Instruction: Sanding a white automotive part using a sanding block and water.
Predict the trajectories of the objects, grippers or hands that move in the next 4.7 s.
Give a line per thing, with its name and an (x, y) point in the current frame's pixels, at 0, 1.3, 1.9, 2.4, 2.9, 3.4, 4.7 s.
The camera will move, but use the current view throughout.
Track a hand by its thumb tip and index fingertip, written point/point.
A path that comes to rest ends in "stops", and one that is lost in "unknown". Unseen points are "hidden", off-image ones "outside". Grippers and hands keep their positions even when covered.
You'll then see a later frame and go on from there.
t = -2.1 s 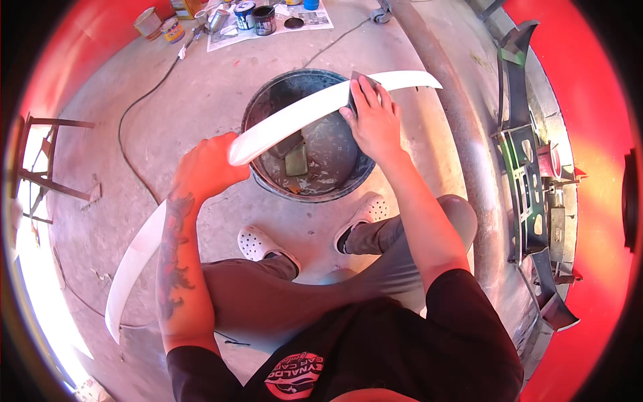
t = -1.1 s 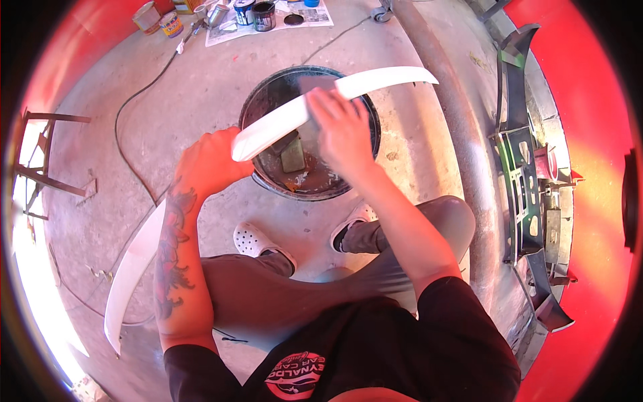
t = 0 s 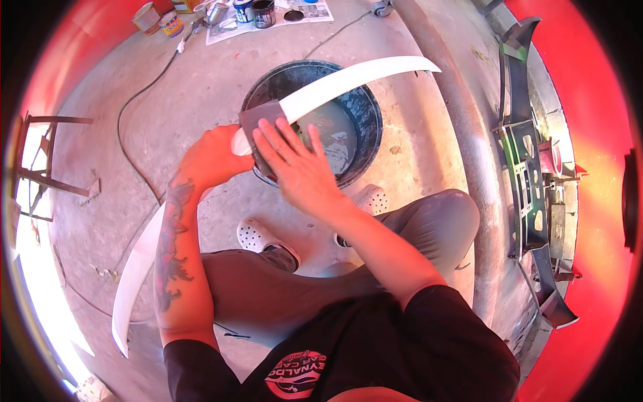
long curved white car spoiler: (240, 144) (243, 143) (202, 187) (208, 177) (211, 174) (210, 175) (212, 180)
dark gray sandpaper block: (262, 128) (286, 106) (325, 89) (346, 79) (352, 74) (362, 76) (285, 118)
left hand: (246, 158)/(241, 146) (239, 164)/(235, 145) (260, 160)/(253, 136) (266, 155)/(260, 135) (270, 153)/(261, 136) (271, 153)/(262, 137) (267, 159)/(259, 141)
right hand: (291, 162)/(268, 123) (305, 133)/(287, 107) (330, 111)/(322, 84) (345, 97)/(340, 74) (344, 99)/(342, 72) (349, 97)/(348, 71) (290, 150)/(281, 113)

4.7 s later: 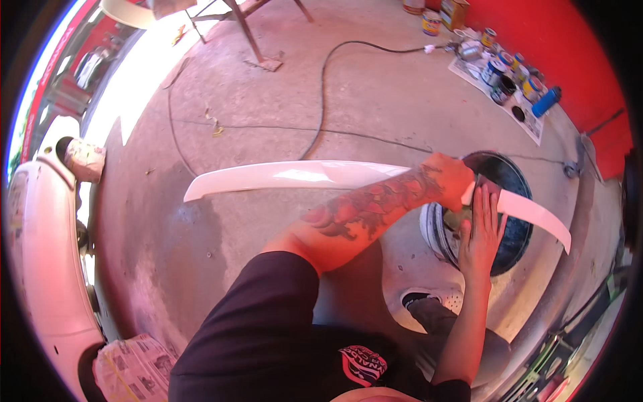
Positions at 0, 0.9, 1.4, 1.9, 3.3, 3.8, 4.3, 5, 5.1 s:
long curved white car spoiler: (402, 173) (393, 169) (398, 174) (454, 183) (450, 176) (450, 179) stops
dark gray sandpaper block: (485, 194) (491, 201) (482, 200) (490, 198) (498, 201) (494, 196) (518, 201) (515, 199) (540, 210)
left hand: (451, 205)/(455, 187) (448, 205)/(450, 185) (451, 208)/(455, 190) (438, 193)/(446, 176) (437, 190)/(439, 182) (436, 190)/(441, 178) (437, 189)/(443, 174) stops
right hand: (468, 216)/(486, 188) (475, 220)/(495, 196) (459, 219)/(477, 190) (471, 216)/(491, 194) (474, 216)/(501, 197) (472, 220)/(493, 189) (504, 224)/(515, 197) (508, 225)/(518, 199) (522, 227)/(532, 203)

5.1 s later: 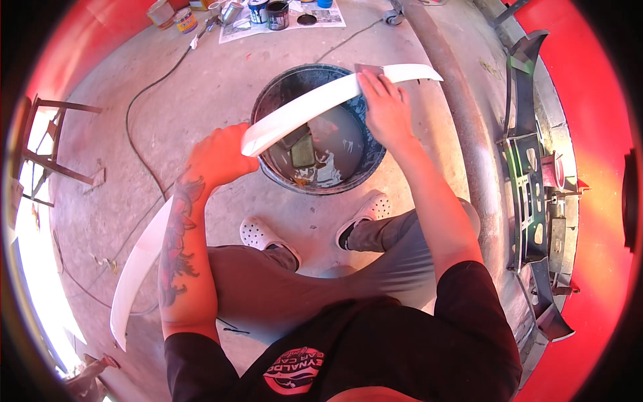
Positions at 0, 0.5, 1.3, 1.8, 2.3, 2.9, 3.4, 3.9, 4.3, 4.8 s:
long curved white car spoiler: (255, 141) (254, 142) (255, 142) (251, 142) (251, 143) (245, 143) (247, 142) (247, 144) (249, 143) (244, 149)
dark gray sandpaper block: (369, 77) (336, 90) (288, 119) (344, 87) (324, 102) (356, 89) (357, 86) (325, 97) (344, 89) (266, 130)
left hand: (248, 161)/(245, 143) (248, 163)/(245, 146) (249, 162)/(246, 146) (246, 162)/(243, 146) (245, 163)/(242, 148) (242, 167)/(244, 160) (244, 164)/(243, 154) (245, 164)/(243, 150) stops
right hand: (365, 106)/(354, 79) (338, 118)/(324, 91) (308, 148)/(292, 120) (348, 115)/(339, 85) (332, 133)/(320, 102) (334, 116)/(343, 87) (346, 112)/(342, 83) (323, 127)/(313, 98) (340, 115)/(330, 87) (287, 153)/(269, 127)

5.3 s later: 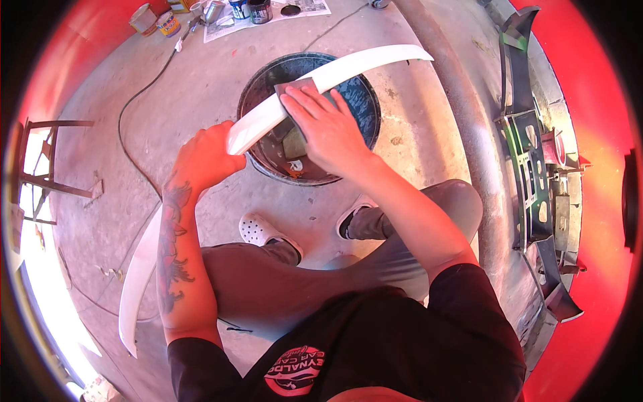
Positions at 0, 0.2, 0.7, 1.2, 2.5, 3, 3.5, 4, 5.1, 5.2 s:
long curved white car spoiler: (240, 138) (245, 135) (242, 137) (240, 135) (243, 135) (238, 133) (240, 127) (255, 115) (287, 97) (288, 97)
dark gray sandpaper block: (296, 97) (363, 63) (317, 86) (328, 69) (350, 64) (346, 68) (328, 105) (315, 136) (454, 89) (458, 90)
left hand: (237, 158)/(234, 139) (240, 156)/(237, 137) (237, 159)/(234, 138) (238, 157)/(235, 137) (238, 155)/(237, 141) (237, 152)/(236, 140) (237, 145)/(231, 122) (244, 132)/(250, 100) (285, 107)/(280, 91) (285, 107)/(280, 91)
right hand: (311, 121)/(295, 91) (355, 92)/(347, 60) (330, 109)/(315, 79) (335, 96)/(324, 68) (345, 94)/(337, 63) (349, 91)/(344, 64) (328, 126)/(323, 122) (324, 138)/(309, 135) (446, 97)/(455, 73) (445, 97)/(456, 73)

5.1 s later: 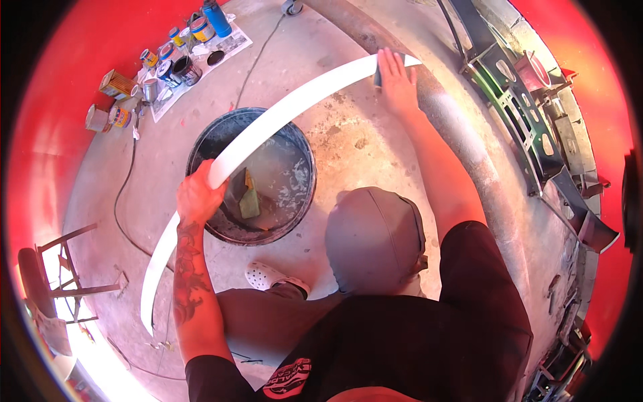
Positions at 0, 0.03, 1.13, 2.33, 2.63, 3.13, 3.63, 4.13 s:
long curved white car spoiler: (223, 167) (224, 166) (221, 171) (222, 170) (227, 167) (219, 167) (204, 197) (204, 194)
dark gray sandpaper block: (387, 69) (392, 68) (308, 103) (356, 76) (405, 62) (339, 66) (313, 90) (337, 67)
left hand: (225, 177)/(215, 164) (226, 176)/(216, 163) (222, 179)/(216, 168) (222, 176)/(218, 165) (226, 176)/(221, 166) (224, 173)/(218, 168) (237, 175)/(233, 162) (241, 170)/(237, 157)
right hand: (382, 81)/(380, 51) (382, 81)/(381, 51) (335, 119)/(310, 100) (367, 98)/(357, 66) (396, 82)/(395, 52) (354, 91)/(337, 64) (345, 93)/(320, 77) (361, 81)/(339, 65)

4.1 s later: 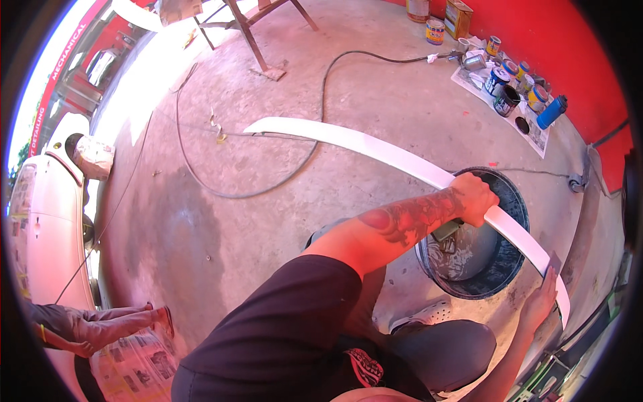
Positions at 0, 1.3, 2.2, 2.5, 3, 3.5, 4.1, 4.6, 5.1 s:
long curved white car spoiler: (442, 179) (440, 180) (480, 207) (479, 205) (481, 207) (481, 206) (478, 206) (481, 207) (483, 210)
dark gray sandpaper block: (553, 268) (552, 279) (559, 310) (557, 300) (559, 323) (555, 303) (536, 265) (546, 272) (556, 280)
right hand: (544, 291)/(554, 270) (545, 286)/(556, 274) (548, 311)/(564, 300) (547, 306)/(563, 296) (552, 320)/(565, 315) (539, 309)/(562, 300) (518, 282)/(540, 260) (536, 284)/(546, 266) (545, 284)/(554, 270)

